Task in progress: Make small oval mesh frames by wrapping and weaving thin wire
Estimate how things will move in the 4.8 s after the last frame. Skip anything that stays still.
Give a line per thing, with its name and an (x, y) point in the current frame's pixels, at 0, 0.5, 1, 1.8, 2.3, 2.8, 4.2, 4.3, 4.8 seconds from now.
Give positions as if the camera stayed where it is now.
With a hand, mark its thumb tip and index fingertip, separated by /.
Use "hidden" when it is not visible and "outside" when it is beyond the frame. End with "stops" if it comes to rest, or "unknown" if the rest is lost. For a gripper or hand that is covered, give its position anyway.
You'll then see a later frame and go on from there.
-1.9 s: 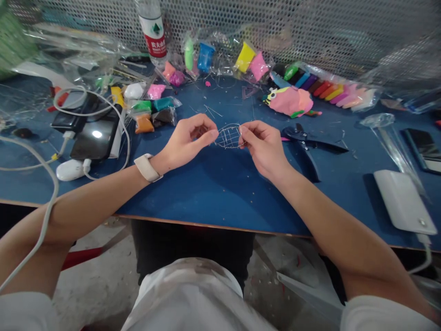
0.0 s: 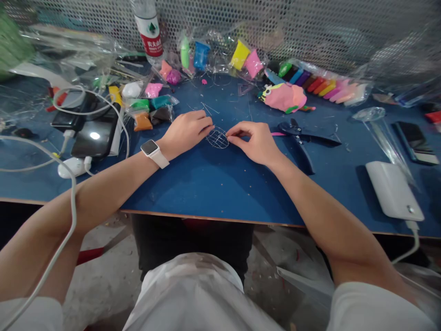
left hand: (210, 127)/(209, 131) (210, 125)/(210, 130) (208, 121)/(215, 125) (209, 123)/(214, 127) (207, 125)/(213, 128) (207, 128)/(210, 131) (205, 137)/(207, 138) stops
right hand: (223, 138)/(224, 139) (222, 135)/(225, 137) (223, 135)/(226, 138) (226, 136)/(228, 138) (225, 135)/(229, 137) (226, 135)/(227, 137) (224, 139)/(227, 143) (224, 138)/(228, 142) (223, 133)/(230, 132)

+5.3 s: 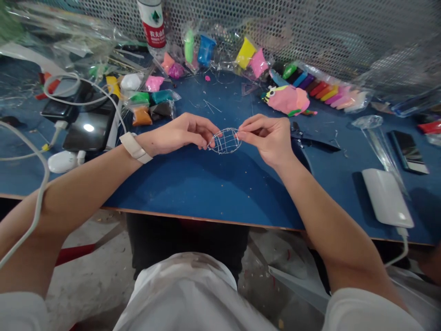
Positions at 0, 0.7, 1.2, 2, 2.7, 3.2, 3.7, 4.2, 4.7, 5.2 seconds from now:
oval wire mesh frame: (226, 141) (227, 159) (224, 155) (227, 159) (226, 158) (225, 159) (224, 156) (224, 159) (223, 160) (219, 161)
left hand: (211, 140)/(220, 140) (229, 157)/(227, 152) (229, 145)/(227, 146) (231, 149)/(233, 150) (234, 149)/(234, 153) (233, 147)/(233, 148) (233, 146)/(234, 141) (231, 147)/(238, 143) (234, 144)/(231, 142) (226, 147)/(224, 146)
right hand: (230, 135)/(239, 135) (230, 141)/(226, 143) (235, 138)/(228, 138) (235, 150)/(231, 147) (233, 150)/(234, 155) (234, 150)/(233, 156) (234, 150)/(232, 158) (228, 152)/(228, 154) (230, 146)/(230, 151) (221, 143)/(223, 146)

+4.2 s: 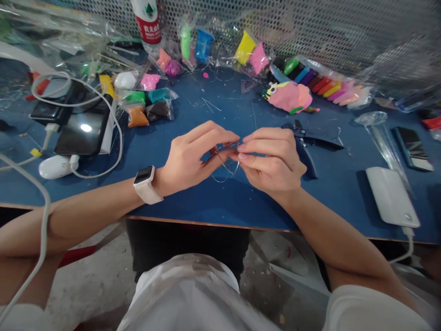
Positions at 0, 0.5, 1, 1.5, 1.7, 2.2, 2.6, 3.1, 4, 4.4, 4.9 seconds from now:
oval wire mesh frame: (225, 162) (223, 163) (219, 163) (217, 153) (214, 144) (217, 141) (217, 139) (215, 139) (219, 145) (220, 156) (218, 150)
left hand: (231, 149)/(240, 145) (234, 146)/(232, 144) (227, 148)/(224, 147) (224, 136)/(217, 137) (221, 123)/(211, 127) (223, 120)/(212, 125) (220, 121)/(212, 126) (222, 125)/(208, 129) (227, 123)/(221, 122) (228, 138)/(226, 140) (220, 136)/(223, 137)
right hand: (228, 154)/(229, 156) (231, 148)/(231, 153) (221, 145)/(223, 148) (225, 150)/(232, 152) (215, 165)/(216, 167) (212, 160)/(207, 160) (210, 157)/(208, 160) (212, 157)/(212, 161) (220, 171)/(222, 175) (244, 149)/(232, 152) (221, 143)/(223, 149)

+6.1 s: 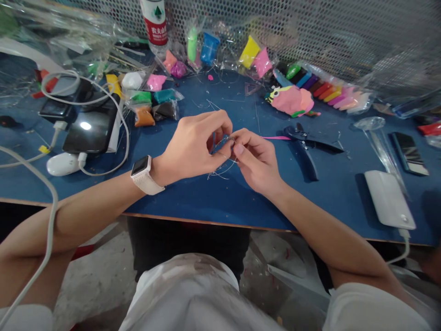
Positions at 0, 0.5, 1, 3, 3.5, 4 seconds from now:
oval wire mesh frame: (222, 154) (232, 150) (230, 156) (225, 159) stops
left hand: (228, 142)/(226, 143) (235, 137)/(237, 125) (234, 139)/(234, 136) unknown
right hand: (233, 147)/(231, 155) (242, 136)/(240, 150) (238, 144)/(237, 158) (265, 103)/(257, 124) (261, 108)/(254, 126) (242, 120)/(246, 136)

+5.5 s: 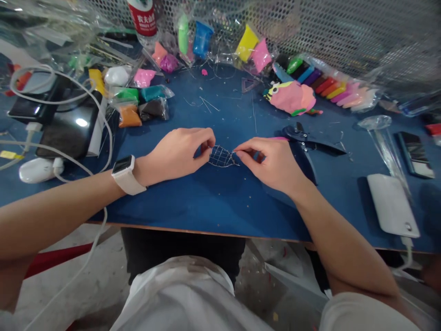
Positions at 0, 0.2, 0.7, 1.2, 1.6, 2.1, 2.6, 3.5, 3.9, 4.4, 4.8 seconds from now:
oval wire mesh frame: (220, 156) (219, 157) (219, 156) (218, 158) (217, 158) (217, 157) (220, 159) (217, 153) stops
left hand: (205, 149)/(208, 152) (201, 191)/(201, 198) (273, 65)/(271, 76) (244, 86)/(245, 97) (209, 142)/(214, 139) (199, 140)/(205, 139) (207, 153)/(212, 155) (203, 146)/(204, 151) (201, 144)/(202, 148) (198, 145)/(196, 151) (199, 144)/(197, 150)
right hand: (237, 152)/(233, 159) (236, 155)/(233, 161) (234, 154)/(233, 160) (235, 155)/(230, 159) (237, 153)/(231, 158) (234, 155)/(231, 156) (230, 152)/(232, 156) (231, 151)/(228, 153) (227, 148)/(224, 149) (219, 149)/(222, 151) (218, 153)/(222, 152)

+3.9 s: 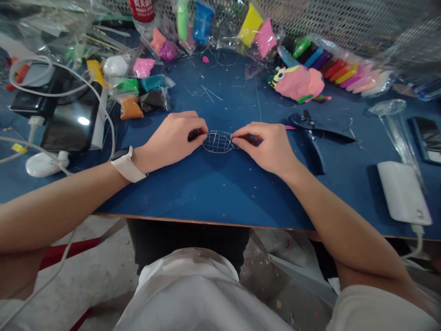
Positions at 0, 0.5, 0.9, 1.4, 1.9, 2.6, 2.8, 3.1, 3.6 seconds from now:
oval wire mesh frame: (218, 142) (216, 141) (219, 143) (218, 141) (224, 134) (227, 142) (228, 141) (229, 147) (225, 161)
left hand: (204, 134)/(205, 139) (201, 136)/(199, 142) (202, 135)/(200, 141) (203, 131)/(204, 135) (208, 134)/(204, 138) (218, 154)/(209, 153) (217, 157)/(207, 157) (223, 161)/(211, 154) (237, 152)/(234, 154)
right hand: (231, 138)/(228, 139) (223, 139)/(226, 141) (223, 142)/(226, 141) (223, 148)/(226, 145) (235, 130)/(234, 131) (235, 129)/(238, 126) (237, 129)/(244, 127) (239, 132)/(240, 128) (235, 136)/(230, 126)

